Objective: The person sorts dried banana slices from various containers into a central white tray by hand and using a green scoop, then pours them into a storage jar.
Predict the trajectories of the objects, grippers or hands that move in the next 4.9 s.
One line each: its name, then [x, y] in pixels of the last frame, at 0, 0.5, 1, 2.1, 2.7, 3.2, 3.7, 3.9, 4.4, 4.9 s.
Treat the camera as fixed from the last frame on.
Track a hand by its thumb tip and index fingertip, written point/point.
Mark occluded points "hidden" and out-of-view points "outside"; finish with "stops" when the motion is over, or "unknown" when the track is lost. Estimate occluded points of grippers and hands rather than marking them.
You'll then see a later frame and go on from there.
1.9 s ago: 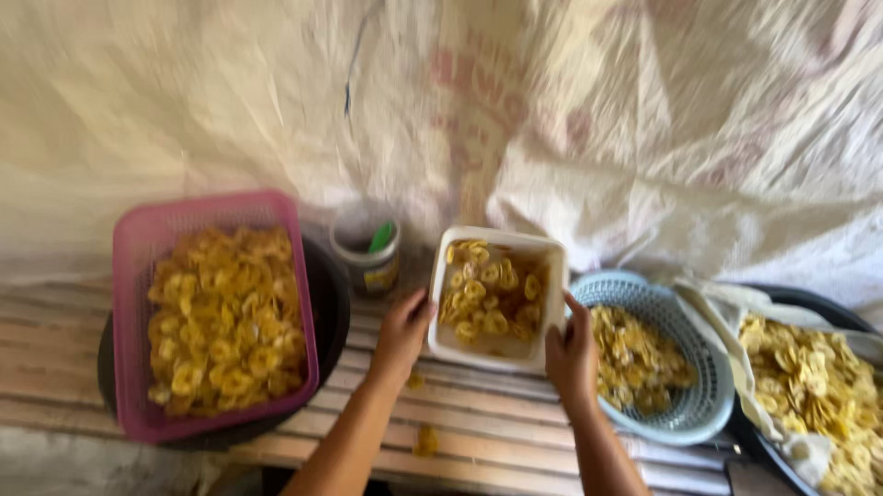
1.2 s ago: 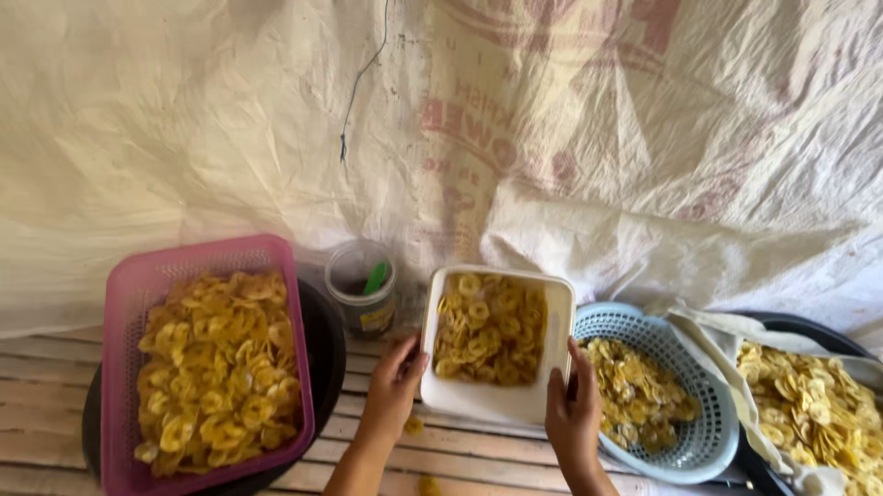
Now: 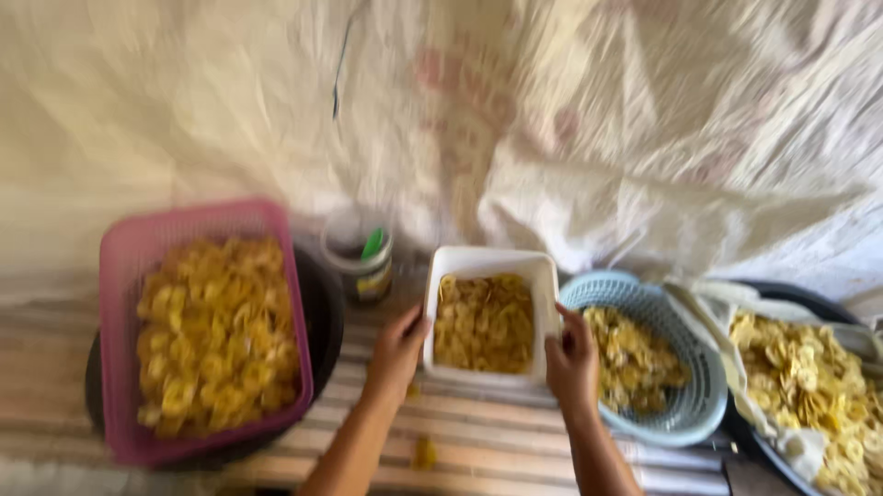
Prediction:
white square tray of banana slices: [491, 316] [490, 323] [489, 319] [493, 318] [498, 299] [498, 313] [499, 308] [493, 311] [495, 317] [490, 318]
left hand: [427, 330]/[426, 313] [429, 334]/[428, 320] [433, 330]/[429, 316] [434, 327]/[430, 308] [430, 297]/[426, 280] [432, 312]/[431, 295] [434, 309]/[430, 292] [431, 321]/[429, 307] [434, 328]/[433, 313] [432, 328]/[430, 315]
right hand: [552, 348]/[558, 315] [553, 351]/[560, 317] [553, 345]/[560, 314] [554, 347]/[563, 317] [555, 315]/[567, 288] [556, 331]/[568, 304] [556, 331]/[569, 304] [554, 341]/[563, 308] [555, 349]/[563, 316] [553, 349]/[562, 315]

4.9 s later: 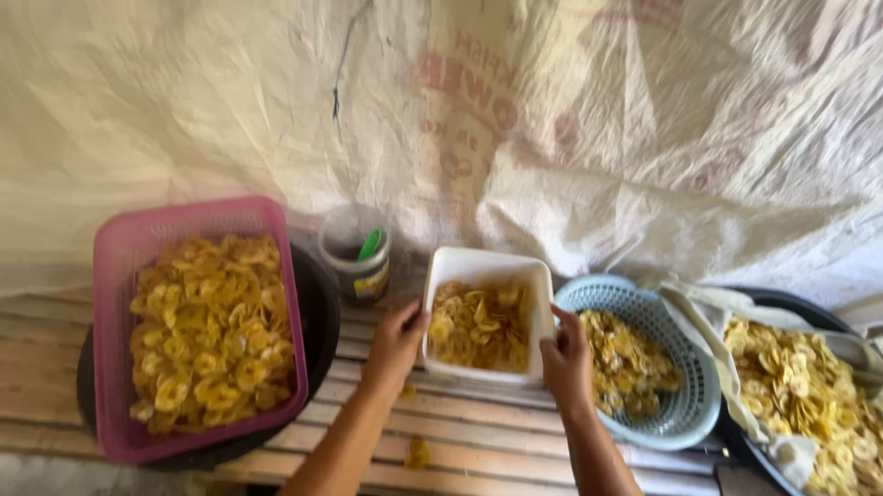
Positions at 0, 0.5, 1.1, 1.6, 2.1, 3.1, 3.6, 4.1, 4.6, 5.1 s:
left hand: [429, 324]/[427, 311] [427, 321]/[428, 308] [426, 298]/[425, 283] [424, 301]/[421, 288] [426, 305]/[426, 292] [426, 312]/[426, 297] [422, 321]/[423, 307] stops

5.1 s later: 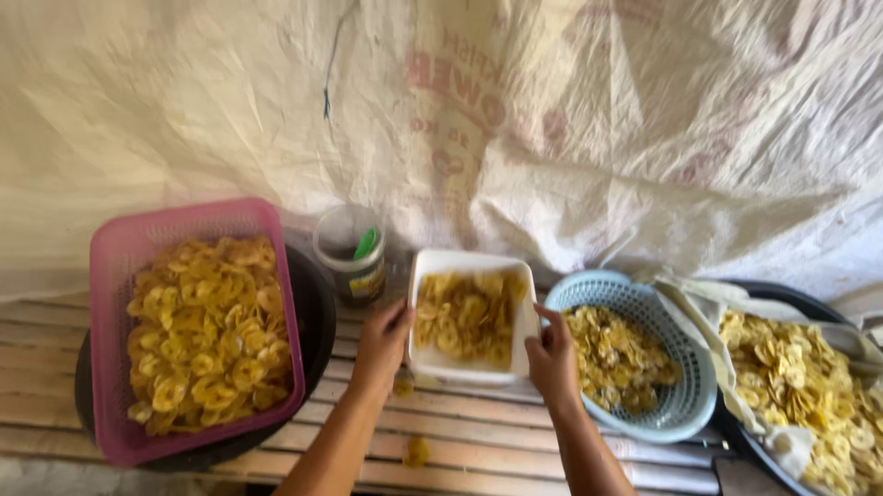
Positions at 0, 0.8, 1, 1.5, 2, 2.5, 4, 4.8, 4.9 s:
white square tray of banana slices: [472, 316] [472, 310] [477, 300] [475, 307] [480, 302] [482, 300] [475, 302] [478, 305] [469, 306]
left hand: [414, 313]/[415, 300] [414, 309]/[415, 297] [415, 310]/[416, 299] [413, 318]/[414, 310] [416, 305]/[416, 293] [416, 298]/[418, 292] [407, 296]/[405, 282] [409, 300]/[409, 289] [411, 312]/[413, 302]
right hand: [534, 341]/[541, 309] [535, 337]/[544, 304] [539, 336]/[546, 304] [537, 343]/[542, 311] [536, 338]/[544, 304] [534, 329]/[543, 298] [531, 322]/[544, 295] [534, 328]/[547, 299] [533, 338]/[542, 309]

